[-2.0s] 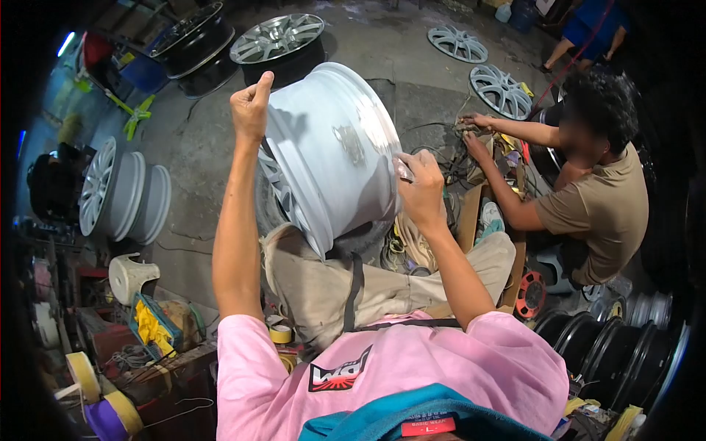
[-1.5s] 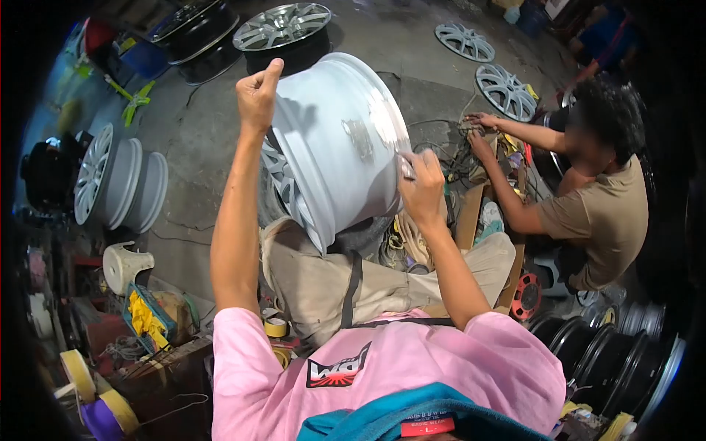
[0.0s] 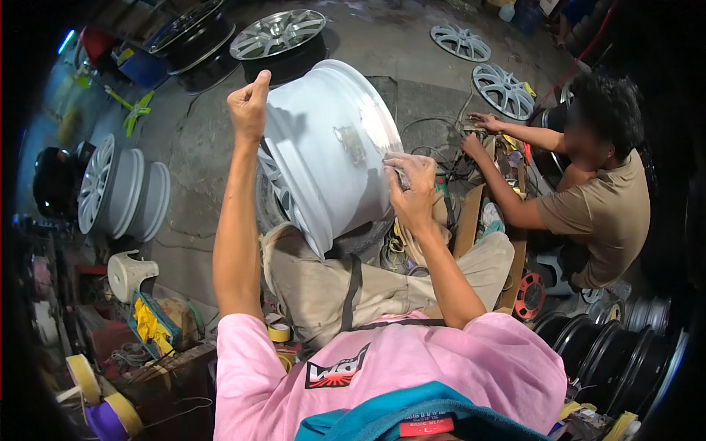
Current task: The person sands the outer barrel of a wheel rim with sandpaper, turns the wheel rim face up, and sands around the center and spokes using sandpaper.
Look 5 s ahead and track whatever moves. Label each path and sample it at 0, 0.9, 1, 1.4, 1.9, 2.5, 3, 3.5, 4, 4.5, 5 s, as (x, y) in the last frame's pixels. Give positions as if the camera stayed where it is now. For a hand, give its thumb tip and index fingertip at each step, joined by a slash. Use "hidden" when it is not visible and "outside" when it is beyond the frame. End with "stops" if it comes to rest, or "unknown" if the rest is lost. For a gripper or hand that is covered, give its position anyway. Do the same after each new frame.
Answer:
small folded piece of sandpaper: (399, 174) (396, 164) (394, 153) (384, 132) (369, 103) (368, 131) (383, 156) (374, 148) (393, 123) (367, 119) (371, 129)
right hand: (390, 170)/(390, 163) (388, 157)/(391, 151) (385, 147)/(388, 143) (379, 132)/(380, 126) (364, 104)/(368, 100) (370, 137)/(364, 123) (383, 159)/(380, 145) (370, 144)/(368, 133) (387, 118)/(386, 110) (376, 126)/(363, 109) (376, 132)/(367, 120)

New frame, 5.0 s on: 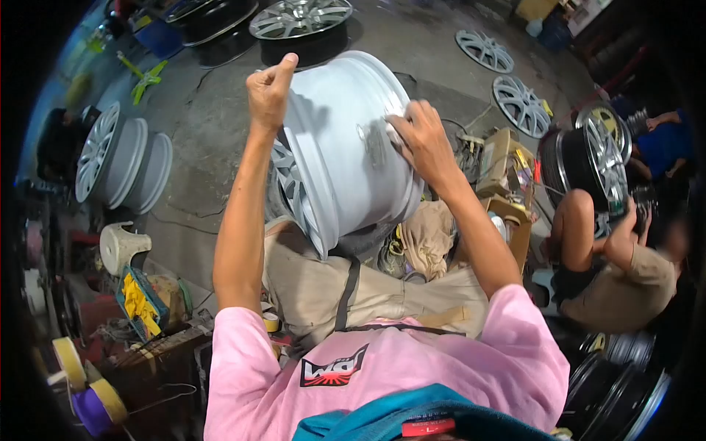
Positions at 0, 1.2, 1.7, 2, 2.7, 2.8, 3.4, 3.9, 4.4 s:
small folded piece of sandpaper: (395, 132) (412, 157) (414, 162) (412, 157) (430, 181) (426, 178) (411, 145) (428, 163) (420, 151)
right hand: (399, 136)/(393, 122) (413, 161)/(415, 139) (411, 162)/(414, 146) (409, 156)/(413, 145) (421, 173)/(429, 166) (416, 166)/(425, 167) (402, 140)/(412, 146) (416, 150)/(425, 154) (411, 146)/(419, 148)

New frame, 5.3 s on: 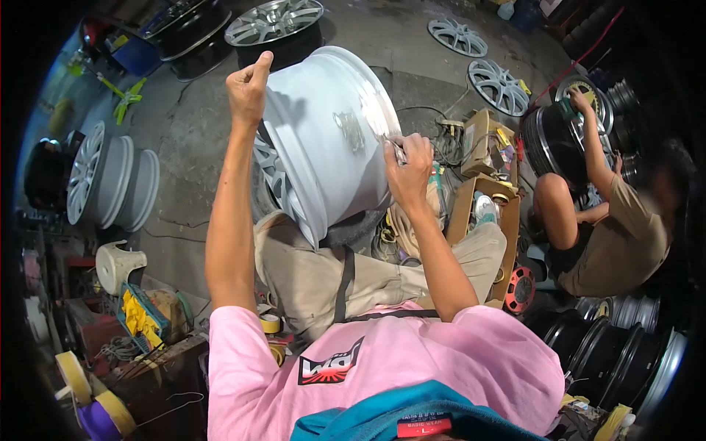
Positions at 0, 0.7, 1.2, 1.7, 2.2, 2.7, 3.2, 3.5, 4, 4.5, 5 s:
small folded piece of sandpaper: (397, 151) (372, 93) (372, 93) (427, 194) (436, 198) (431, 198) (423, 163) (408, 151) (410, 136) (421, 120) (408, 98)
left hand: (267, 54)/(257, 88) (267, 53)/(257, 87) (265, 53)/(255, 87) (315, 74)/(293, 89) (406, 228)/(385, 208) (407, 182)/(406, 136) (394, 137)/(385, 96) (386, 170)/(386, 148) (284, 54)/(273, 83) stops
right hand: (388, 145)/(391, 143) (369, 95)/(375, 95) (368, 94)/(375, 95) (425, 190)/(426, 187) (433, 192)/(433, 190) (428, 191)/(426, 190) (422, 157)/(418, 155) (405, 143)/(403, 144) (402, 128)/(405, 132) (415, 110)/(417, 114) (385, 99)/(401, 97)

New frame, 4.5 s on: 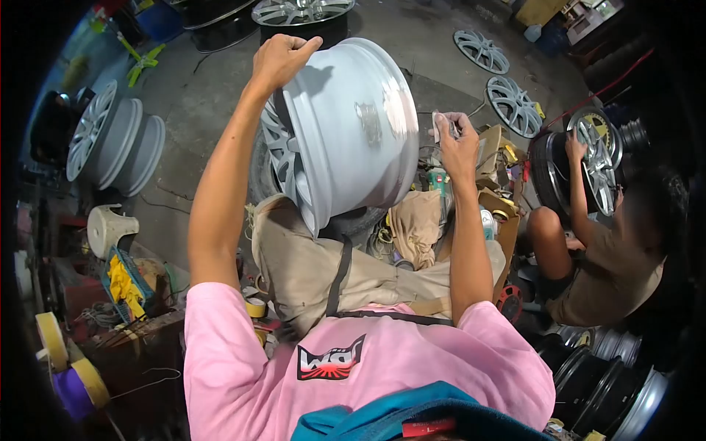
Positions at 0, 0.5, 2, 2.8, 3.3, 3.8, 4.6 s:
small folded piece of sandpaper: (441, 126) (432, 102) (424, 97) (425, 103) (417, 152) stops
right hand: (438, 114)/(438, 119) (409, 99)/(424, 100) (411, 90)/(420, 100) (409, 96)/(419, 104) (412, 146)/(416, 144) (407, 141)/(412, 143) (406, 141)/(411, 139)

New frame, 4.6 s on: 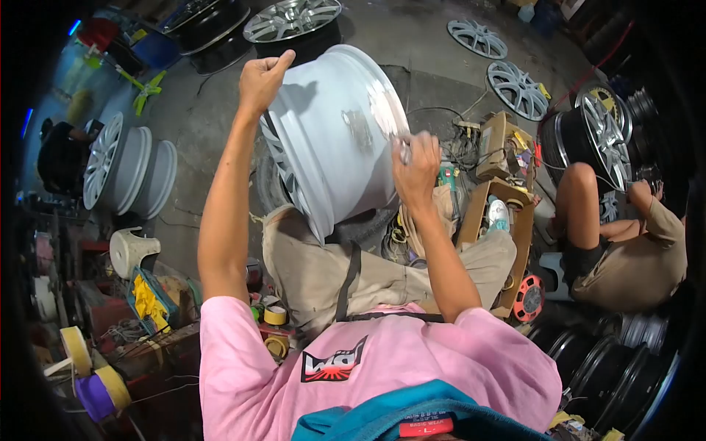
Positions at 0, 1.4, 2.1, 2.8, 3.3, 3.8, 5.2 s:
small folded piece of sandpaper: (403, 150) (379, 96) (392, 134) (376, 87) (375, 86) (408, 210) (430, 209)
left hand: (291, 52)/(278, 83) (288, 50)/(271, 82) (289, 50)/(273, 81) (286, 48)/(273, 79) (286, 49)/(272, 82) (299, 62)/(282, 80) (407, 161)/(389, 100)
right hand: (396, 140)/(400, 137) (378, 95)/(383, 91) (389, 137)/(393, 124) (376, 88)/(373, 81) (375, 86)/(374, 78) (412, 211)/(409, 202) (436, 208)/(433, 200)

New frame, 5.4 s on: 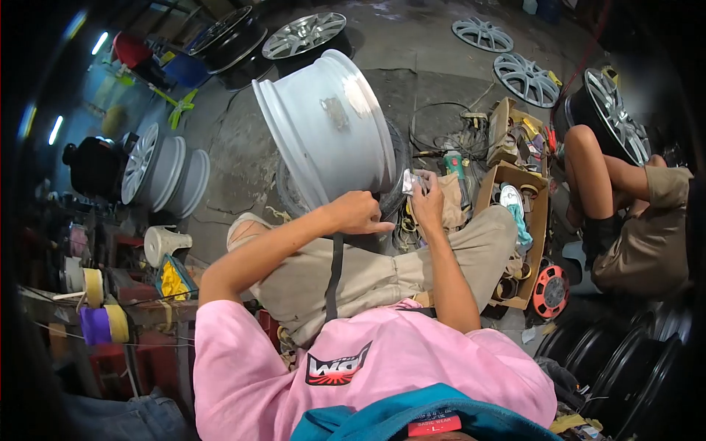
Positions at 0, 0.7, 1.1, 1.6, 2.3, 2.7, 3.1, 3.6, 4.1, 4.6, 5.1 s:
small folded piece of sandpaper: (413, 182) (380, 183) (366, 159) (357, 91) (340, 75) (340, 73) (360, 97) (366, 121) (345, 88) (344, 75) (359, 102)
left hand: (384, 226)/(366, 213) (367, 175)/(370, 179) (357, 167)/(355, 159) (303, 120)/(301, 113) (270, 103)/(256, 96) (273, 103)/(266, 99) (274, 101)/(265, 96) (277, 120)/(270, 114) (268, 109)/(270, 109) (267, 109)/(270, 111) (272, 107)/(268, 118)
right hand: (416, 184)/(418, 173) (384, 201)/(391, 193) (373, 177)/(375, 174) (360, 106)/(354, 91) (340, 80)/(340, 72) (343, 79)/(342, 73) (359, 105)/(357, 97) (366, 135)/(363, 115) (345, 93)/(345, 84) (343, 79)/(347, 75) (361, 112)/(357, 103)

